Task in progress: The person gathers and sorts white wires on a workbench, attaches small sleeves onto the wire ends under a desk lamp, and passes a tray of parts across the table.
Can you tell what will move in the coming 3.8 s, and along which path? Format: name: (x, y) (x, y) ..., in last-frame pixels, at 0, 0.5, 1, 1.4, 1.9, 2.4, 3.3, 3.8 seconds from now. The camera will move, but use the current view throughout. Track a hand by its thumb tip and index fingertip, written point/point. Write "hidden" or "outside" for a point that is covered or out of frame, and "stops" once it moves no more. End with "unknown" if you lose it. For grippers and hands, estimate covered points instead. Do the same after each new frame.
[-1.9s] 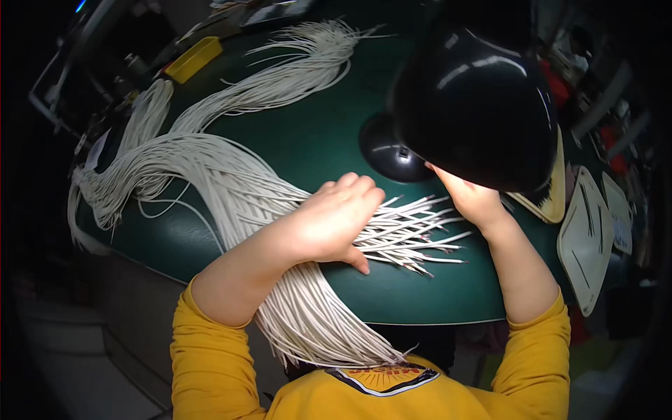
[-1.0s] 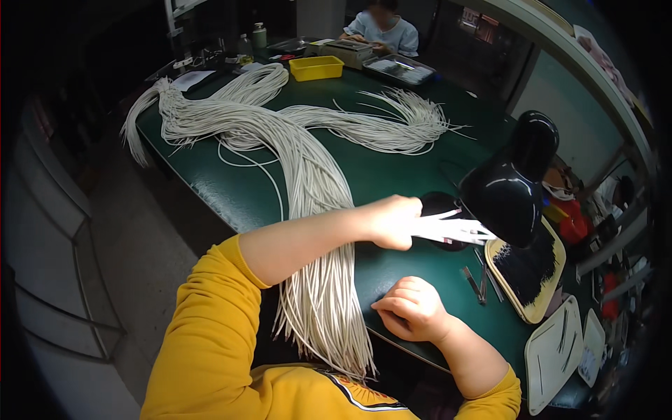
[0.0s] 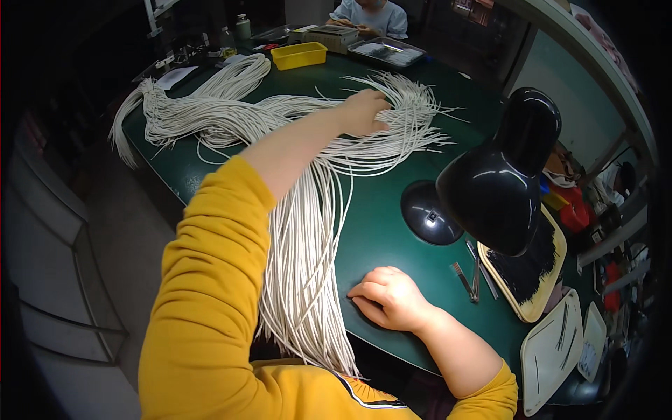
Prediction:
small bunch of white wires: hidden hidden hidden hidden (363, 213) (369, 224) (379, 234) (390, 246)
large bundle of white wires: (304, 226) (304, 226) (304, 226) (304, 226) (304, 226) (301, 267) (313, 271) (316, 272)
left hand: (387, 129)/(389, 105) (261, 216)/(262, 189) (271, 249)/(271, 219) (278, 247)/(272, 219) (278, 258)/(273, 235) (263, 278)/(291, 284) (319, 314)/(340, 308) (279, 298)/(303, 299)
right hand: (359, 301)/(359, 295) (365, 229)/(363, 213) (384, 222)/(390, 216) (357, 223)/(357, 226) (370, 220)/(378, 214) (370, 225)/(381, 213) (372, 237)/(385, 216) (384, 244)/(396, 223)

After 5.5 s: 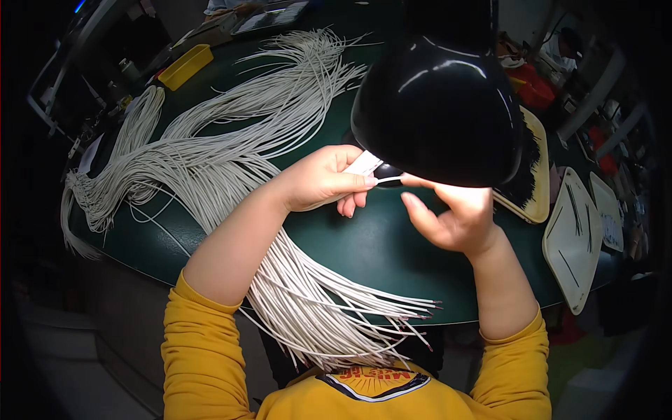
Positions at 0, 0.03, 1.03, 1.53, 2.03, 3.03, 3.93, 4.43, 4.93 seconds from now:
small bunch of white wires: (352, 173) (351, 171) (345, 165) (353, 174) (357, 178) (361, 185) (360, 180) (364, 173) (363, 173)
left hand: (373, 185)/(370, 186) (371, 179)/(370, 181) (369, 178)/(366, 178) (376, 191)/(371, 191) (375, 193)/(377, 195) (369, 195)/(379, 191) (368, 184)/(377, 184) (376, 180)/(382, 178) (386, 188)/(382, 173)
right hand: (412, 196)/(420, 188) (412, 206)/(419, 203) (355, 236)/(362, 246) (408, 173)/(391, 168) (403, 178)/(391, 179) (392, 193)/(387, 189) (396, 194)/(390, 192) (414, 178)/(406, 171) (418, 196)/(410, 181)

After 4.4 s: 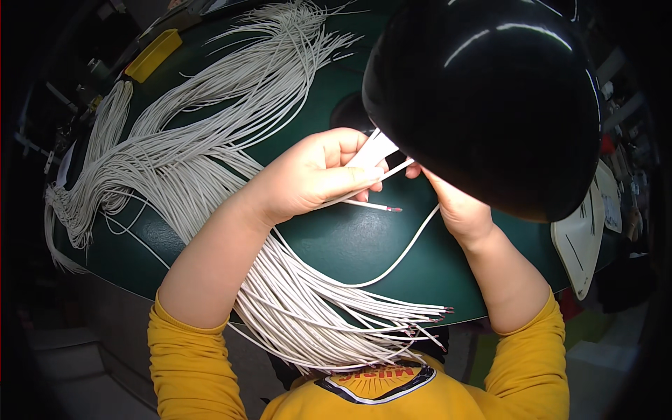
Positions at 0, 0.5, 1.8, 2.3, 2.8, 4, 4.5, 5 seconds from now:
small bunch of white wires: (362, 160) (362, 160) (358, 160) (313, 120) (336, 129) (351, 163) (352, 163) (350, 158)
left hand: (381, 171)/(385, 166) (394, 181)/(386, 160) (391, 167)/(383, 167) (331, 106)/(336, 112) (357, 128)/(351, 128) (376, 169)/(377, 166) (382, 183)/(380, 172) (375, 166)/(374, 160)
right hand: (422, 163)/(412, 154) (427, 184)/(418, 167) (413, 180)/(408, 164) (413, 166)/(405, 150) (380, 177)/(378, 175) (391, 176)/(382, 176) (394, 180)/(388, 184) (389, 172)/(386, 176)

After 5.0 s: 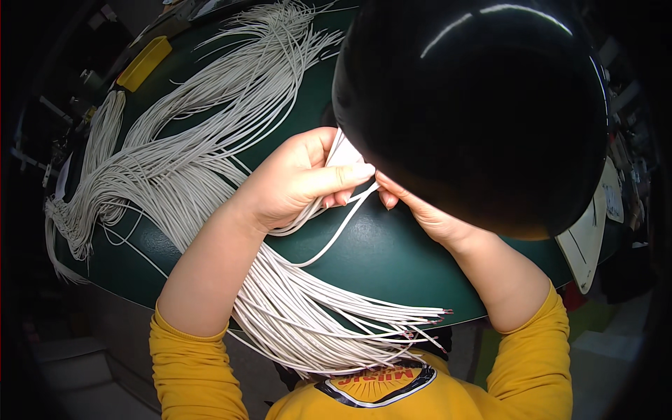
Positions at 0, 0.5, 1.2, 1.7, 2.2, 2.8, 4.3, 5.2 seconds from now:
small bunch of white wires: (340, 160) (344, 164) (333, 146) (336, 141) (354, 160) (333, 149) (306, 132) (302, 121)
left hand: (365, 167)/(365, 161) (370, 190)/(372, 175) (350, 136)/(357, 141) (356, 133)/(356, 146) (373, 159)/(380, 161) (369, 161)/(366, 158) (341, 124)/(336, 126) (329, 117)/(327, 130)
right hand: (381, 172)/(379, 176) (382, 172)/(370, 173) (389, 149)/(383, 154) (375, 168)/(373, 145) (403, 161)/(394, 152) (375, 194)/(373, 189) (377, 197)/(386, 194) (369, 247)/(390, 233)

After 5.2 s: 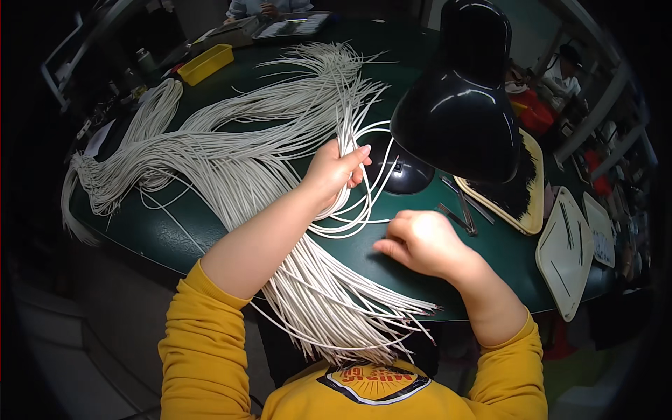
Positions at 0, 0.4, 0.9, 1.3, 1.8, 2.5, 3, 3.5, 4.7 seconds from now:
small bunch of white wires: (346, 147) (356, 138) (368, 161) (367, 165) (374, 181) (379, 195) (376, 190) (374, 191) (370, 174)
large bundle of white wires: (289, 262) (278, 268) (250, 276) (243, 231) stops
left hand: (367, 148)/(363, 158) (374, 138)/(370, 147) (385, 162)/(379, 169) (382, 168)/(379, 174) (394, 192)/(385, 191) (399, 208)/(393, 210) (400, 205)/(389, 202) (401, 209)/(389, 209) (378, 165)/(383, 175)
right hand: (382, 249)/(399, 242) (304, 314)/(324, 293) (295, 347)/(281, 305) (371, 255)/(384, 240) (394, 208)/(399, 202) (408, 201)/(401, 198) (421, 188)/(416, 182) (448, 159)/(445, 152) (393, 199)/(392, 199)

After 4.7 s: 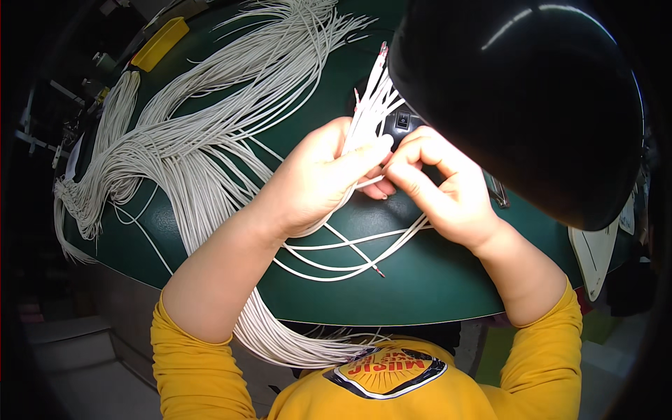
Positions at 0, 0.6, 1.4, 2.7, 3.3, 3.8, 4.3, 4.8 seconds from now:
small bunch of white wires: (361, 142) (362, 135) (393, 162) (385, 163) (381, 166) (386, 153) (347, 195) (353, 211)
left hand: (371, 130)/(381, 142) (384, 151)/(382, 141) (411, 173)/(415, 170) (407, 177)/(409, 168) (405, 181)/(411, 161) (400, 169)/(406, 159) (389, 187)/(396, 163) (379, 179)/(385, 147)
right hand: (398, 173)/(397, 172) (413, 154)/(403, 152) (433, 144)/(421, 133) (426, 167)/(413, 154) (429, 171)/(418, 156) (454, 162)/(440, 153) (407, 181)/(405, 143) (416, 162)/(414, 157)

